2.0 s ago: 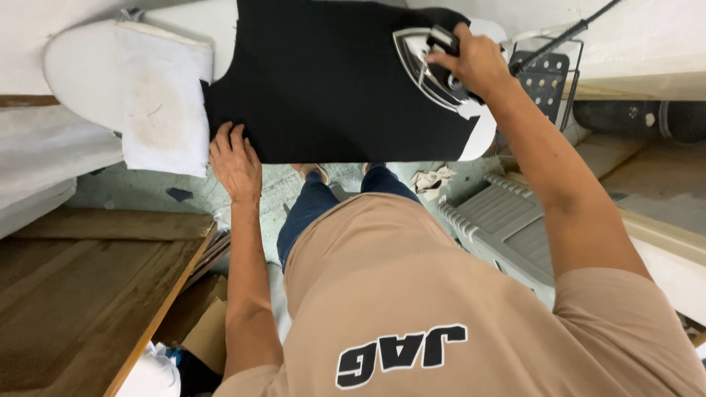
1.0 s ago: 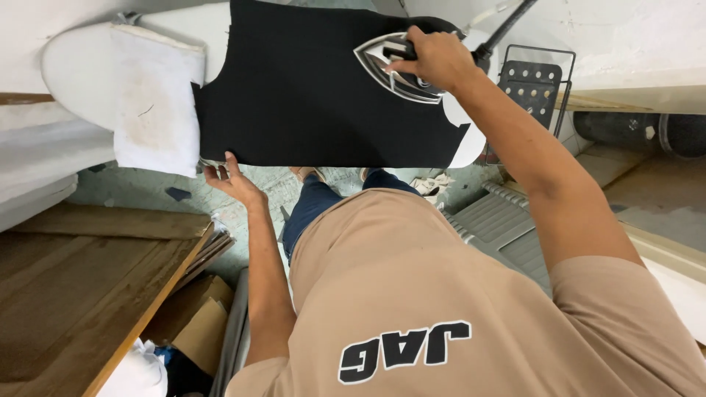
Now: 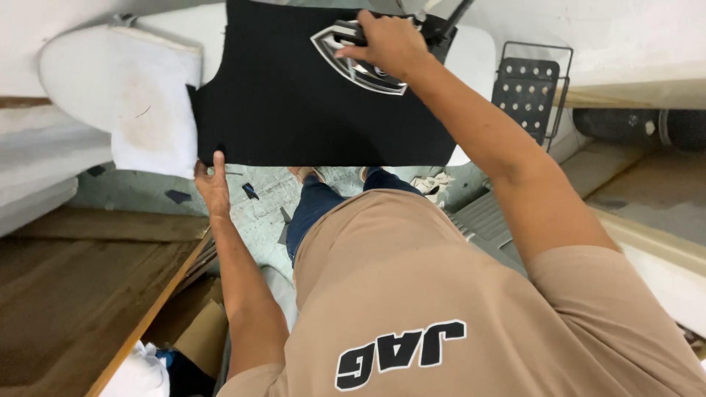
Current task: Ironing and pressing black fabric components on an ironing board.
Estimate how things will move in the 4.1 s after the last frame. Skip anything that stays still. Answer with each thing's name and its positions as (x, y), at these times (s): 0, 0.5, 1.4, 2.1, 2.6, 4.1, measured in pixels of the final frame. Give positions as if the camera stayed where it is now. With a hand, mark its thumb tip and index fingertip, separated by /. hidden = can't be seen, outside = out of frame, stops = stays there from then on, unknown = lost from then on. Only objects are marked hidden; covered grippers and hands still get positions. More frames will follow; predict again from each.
black and silver steam iron: (363, 56) (447, 74) (532, 109) stops
black fabric garment panel: (322, 90) (319, 94) (322, 94) (313, 67) (302, 36) (342, 103)
left hand: (218, 150)/(207, 148) (225, 155)/(208, 183) (221, 160)/(225, 174) unknown
right hand: (338, 56)/(371, 32) (434, 73)/(459, 51) (552, 68)/(559, 87) (569, 58)/(587, 58) (549, 46)/(485, 44) (429, 144)/(438, 140)

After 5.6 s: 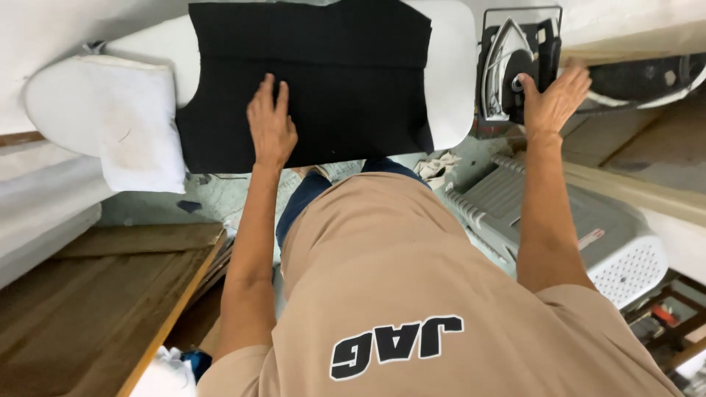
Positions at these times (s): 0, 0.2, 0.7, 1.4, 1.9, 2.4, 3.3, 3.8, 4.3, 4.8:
black and silver steam iron: (515, 73) (519, 76) (527, 69) (408, 122) (385, 92) (389, 70) (404, 77) (403, 85) (354, 83) (352, 87)
left hand: (284, 118)/(285, 84) (305, 105)/(314, 77) (370, 95)/(384, 46) (365, 93)/(359, 15) (349, 104)/(345, 63) (350, 107)/(345, 58) (340, 81)/(333, 45) (322, 93)/(328, 74) (296, 84)/(271, 52) (239, 57)/(228, 51)
right hand: (522, 70)/(574, 60) (525, 57)/(558, 63) (533, 39)/(550, 54) (399, 120)/(423, 124) (378, 82)/(407, 88) (385, 53)/(413, 63) (402, 94)/(420, 67) (403, 99)/(420, 73) (344, 80)/(365, 65) (344, 85)/(360, 67)

